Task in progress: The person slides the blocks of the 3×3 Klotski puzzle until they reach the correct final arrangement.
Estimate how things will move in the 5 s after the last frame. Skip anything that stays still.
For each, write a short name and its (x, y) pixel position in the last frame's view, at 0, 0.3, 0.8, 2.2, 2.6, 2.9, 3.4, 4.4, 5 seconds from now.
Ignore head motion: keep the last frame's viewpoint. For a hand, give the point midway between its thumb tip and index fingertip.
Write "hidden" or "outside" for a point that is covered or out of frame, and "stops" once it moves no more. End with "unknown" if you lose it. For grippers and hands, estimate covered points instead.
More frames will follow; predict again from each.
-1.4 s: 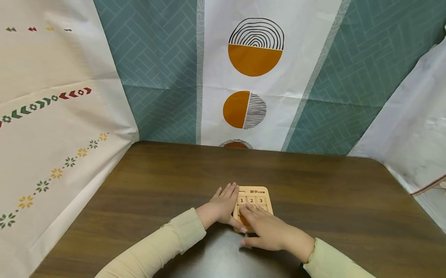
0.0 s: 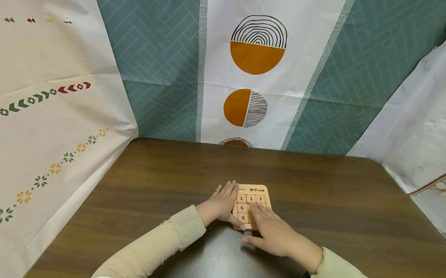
wooden number 5 tile: (262, 208) (261, 208) (252, 208) (252, 208) (252, 208) (252, 208) (252, 208) (251, 208) (242, 208)
wooden number 6 tile: (242, 208) (242, 208) (242, 208) (242, 208) (242, 208) (242, 208) (242, 209) (244, 217) (244, 217)
wooden number 7 tile: hidden (253, 218) (253, 218) (264, 218) (264, 218) hidden hidden hidden hidden
wooden number 8 tile: (243, 218) (243, 218) (243, 218) (243, 218) (243, 218) (253, 218) hidden hidden (254, 218)
right hand: (244, 223) (249, 222) (250, 227) (257, 234) (242, 238) (249, 237) (237, 226) (242, 224) (252, 222)

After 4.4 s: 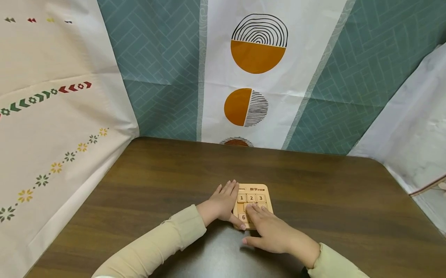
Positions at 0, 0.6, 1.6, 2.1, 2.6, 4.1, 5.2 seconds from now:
wooden number 4 tile: hidden (263, 208) (252, 207) (252, 207) (252, 207) hidden (244, 208)
wooden number 7 tile: hidden hidden (265, 218) (262, 207) stops
right hand: (242, 224) (252, 222) (258, 234) (252, 227) (254, 236) (238, 222) (237, 222)

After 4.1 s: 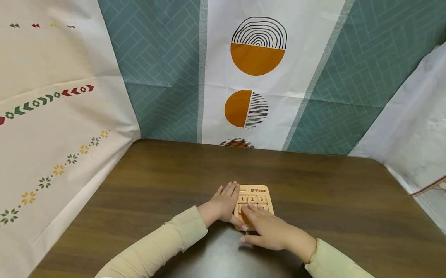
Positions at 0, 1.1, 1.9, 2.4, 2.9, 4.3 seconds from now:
wooden number 5 tile: (243, 209) hidden (244, 218) (244, 218) (244, 218) (250, 218)
wooden number 7 tile: (263, 208) (263, 208) (254, 208) stops
wooden number 8 tile: hidden hidden hidden (266, 217) (264, 208) (264, 208)
right hand: (239, 223) (238, 223) (249, 222) (260, 232) (250, 234) (247, 235)

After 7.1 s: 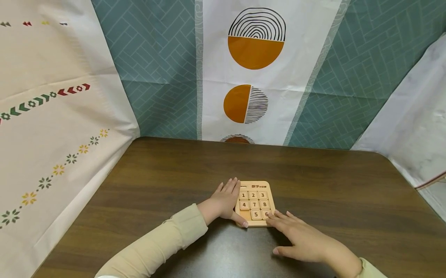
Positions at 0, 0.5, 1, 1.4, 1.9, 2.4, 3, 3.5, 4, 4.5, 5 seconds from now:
wooden number 5 tile: (256, 215) (255, 215) (249, 215) (245, 215) (245, 215) (245, 215) (245, 215) (245, 215) (245, 215) (249, 215) hidden
wooden number 6 tile: (266, 215) (265, 215) (260, 215) (255, 215) (255, 215) (255, 215) (255, 215) (255, 215) (254, 208) stops
wooden number 7 tile: (254, 205) (254, 205) (254, 205) (254, 205) (254, 205) (256, 205) (264, 205) stops
wooden number 8 tile: (265, 205) (265, 205) (265, 205) (264, 205) (266, 215) (266, 215) (266, 215) (266, 215) hidden hidden hidden

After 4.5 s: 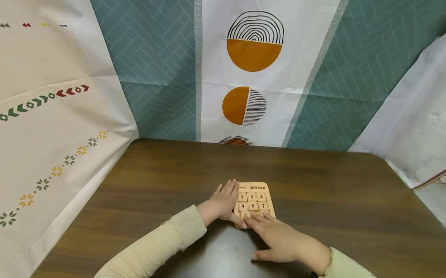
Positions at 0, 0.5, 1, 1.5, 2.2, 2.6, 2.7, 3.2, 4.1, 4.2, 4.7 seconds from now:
wooden number 4 tile: (242, 206) (242, 206) (243, 216) stops
wooden number 5 tile: (248, 216) hidden hidden hidden (254, 213) (253, 205) stops
wooden number 6 tile: (253, 206) (253, 206) (253, 206) (247, 207) (243, 205) stops
right hand: (246, 238) (247, 225) (245, 230) (241, 223) (251, 231) (252, 226) (255, 228) (256, 232) (251, 234) unknown

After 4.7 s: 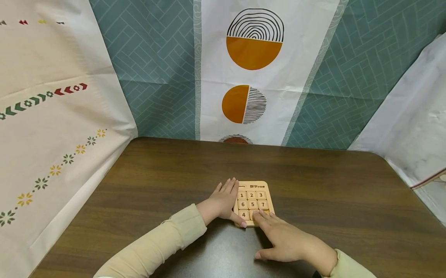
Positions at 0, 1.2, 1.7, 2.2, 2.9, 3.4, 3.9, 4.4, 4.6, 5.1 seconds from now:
wooden number 5 tile: (252, 204) (252, 204) (252, 204) (252, 204) (257, 205) (263, 204) stops
wooden number 6 tile: (242, 204) (242, 204) (242, 204) (242, 204) (242, 204) (242, 204) (242, 204) (242, 204) (242, 205) (244, 214)
wooden number 7 tile: (263, 204) (263, 204) (263, 205) (265, 214) hidden hidden hidden hidden hidden hidden
wooden number 8 tile: hidden (255, 215) (255, 214) (255, 214) (255, 214) (255, 214) (252, 204) stops

